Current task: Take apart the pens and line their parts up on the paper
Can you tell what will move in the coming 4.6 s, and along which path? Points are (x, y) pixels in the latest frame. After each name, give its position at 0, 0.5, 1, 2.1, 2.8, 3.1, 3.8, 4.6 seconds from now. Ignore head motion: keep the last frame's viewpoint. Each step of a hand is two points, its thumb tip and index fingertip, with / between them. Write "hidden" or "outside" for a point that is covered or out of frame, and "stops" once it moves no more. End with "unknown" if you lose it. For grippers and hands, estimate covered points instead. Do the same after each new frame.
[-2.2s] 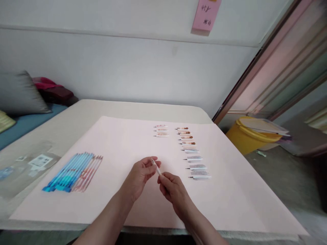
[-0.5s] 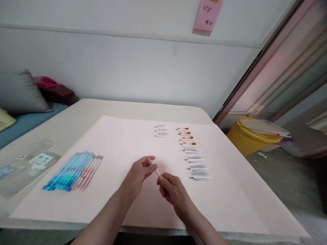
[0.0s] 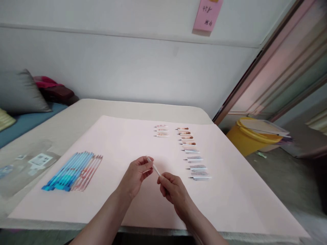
pink patterned pen: (157, 171) (156, 171) (156, 172) (159, 173) (159, 173) (158, 174) (151, 168) (161, 177)
left hand: (153, 162)/(153, 161) (146, 157)/(148, 158) (147, 158)/(149, 161) (142, 159)/(141, 160) (160, 172)/(159, 173) (158, 173)/(157, 174) (143, 160)/(142, 163) (162, 172)/(163, 175)
right hand: (159, 176)/(158, 183) (160, 177)/(155, 175) (159, 177)/(154, 175) (164, 178)/(158, 176) (164, 176)/(158, 180) (162, 178)/(157, 176) (161, 181)/(158, 177) (163, 174)/(161, 173)

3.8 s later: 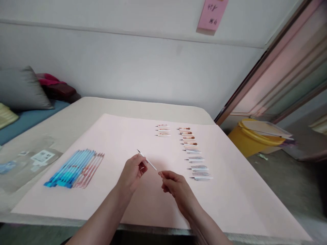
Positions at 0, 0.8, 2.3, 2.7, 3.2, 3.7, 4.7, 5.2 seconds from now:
pink patterned pen: (153, 167) (163, 177) (162, 175) (162, 176) (160, 172) (161, 173) (159, 151) (164, 140)
left hand: (145, 158)/(144, 161) (164, 171)/(164, 174) (166, 174)/(165, 175) (166, 173)/(165, 176) (161, 168)/(160, 172) (158, 166)/(158, 165) (160, 150)/(157, 152) (165, 137)/(163, 139)
right hand: (163, 180)/(159, 176) (165, 173)/(162, 172) (163, 179)/(160, 170) (163, 179)/(160, 171) (162, 173)/(161, 169) (166, 174)/(165, 168) (175, 175)/(172, 168) (176, 176)/(173, 170)

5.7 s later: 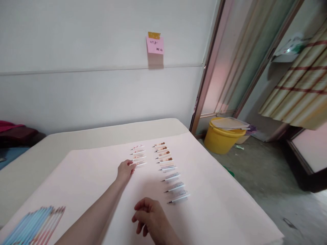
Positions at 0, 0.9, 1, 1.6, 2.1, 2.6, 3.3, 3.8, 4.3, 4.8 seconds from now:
pink patterned pen: (56, 227) (56, 227) (56, 227) (56, 227) (63, 225) (69, 223) (127, 210) (129, 209) (128, 207) (128, 210)
right hand: (139, 217)/(137, 209) (138, 217)/(136, 209) (138, 217)/(136, 209) (129, 226)/(128, 221) (120, 233)/(122, 230) (123, 231)/(124, 228) (122, 220)/(120, 233) (124, 219)/(124, 231) (126, 219)/(124, 230) (125, 222)/(124, 231)

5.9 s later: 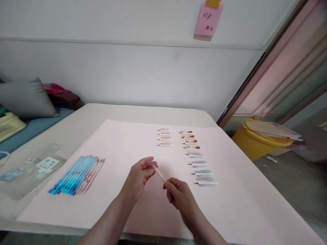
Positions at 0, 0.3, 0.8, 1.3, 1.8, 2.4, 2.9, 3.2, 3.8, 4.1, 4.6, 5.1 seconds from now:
pink patterned pen: (160, 175) (161, 175) (161, 175) (160, 175) (159, 177) (161, 179) (163, 174) (163, 175) (160, 178) (152, 170) (163, 181) (166, 183)
left hand: (154, 168)/(153, 158) (154, 167)/(154, 159) (154, 166)/(155, 165) (150, 163)/(152, 165) (145, 160)/(148, 163) (137, 154)/(138, 157) (158, 169)/(160, 172) (162, 173)/(162, 175) (159, 173)/(158, 176) (149, 165)/(147, 167) (166, 180)/(166, 181) (168, 178)/(169, 182)
right hand: (165, 183)/(165, 190) (166, 183)/(165, 190) (166, 184)/(166, 190) (166, 182)/(162, 185) (166, 183)/(159, 179) (166, 182)/(159, 178) (169, 178)/(163, 173) (168, 179)/(163, 173) (165, 182)/(160, 177) (166, 179)/(164, 185) (169, 178)/(169, 177) (167, 178)/(165, 178)

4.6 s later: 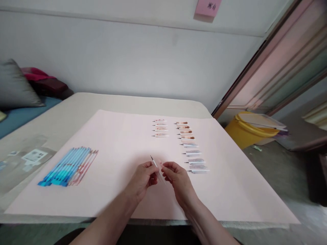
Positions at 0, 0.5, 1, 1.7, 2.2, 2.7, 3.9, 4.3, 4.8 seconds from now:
pink patterned pen: (157, 170) (160, 171) (159, 169) (160, 170) (161, 168) (156, 156) hidden (162, 141) (163, 141)
left hand: (161, 168)/(160, 170) (162, 167)/(163, 171) (162, 168)/(163, 169) (157, 162)/(159, 163) (157, 163)/(157, 163) (149, 155)/(149, 155) unknown
right hand: (163, 166)/(163, 166) (162, 167)/(160, 167) (162, 170)/(160, 166) (163, 170)/(161, 165) (166, 169)/(164, 162) (172, 164)/(172, 160) (161, 179)/(160, 180) (162, 180)/(159, 178) (161, 181)/(160, 181)

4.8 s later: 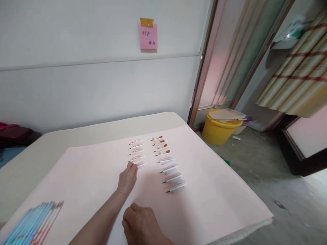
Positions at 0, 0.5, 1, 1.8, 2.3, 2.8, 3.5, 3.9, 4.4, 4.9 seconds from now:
pink patterned pen: (52, 224) (52, 224) (57, 222) (129, 207) (126, 203) stops
left hand: (136, 168)/(137, 168) (111, 192)/(112, 193) (59, 208)/(62, 207) (121, 200)/(124, 187) (114, 198)/(116, 200) (114, 196)/(116, 194) (113, 197)/(115, 185) stops
right hand: (129, 222)/(127, 223) (129, 220)/(127, 225) (125, 225)/(125, 233) (122, 207)/(120, 216) (121, 210)/(119, 221) stops

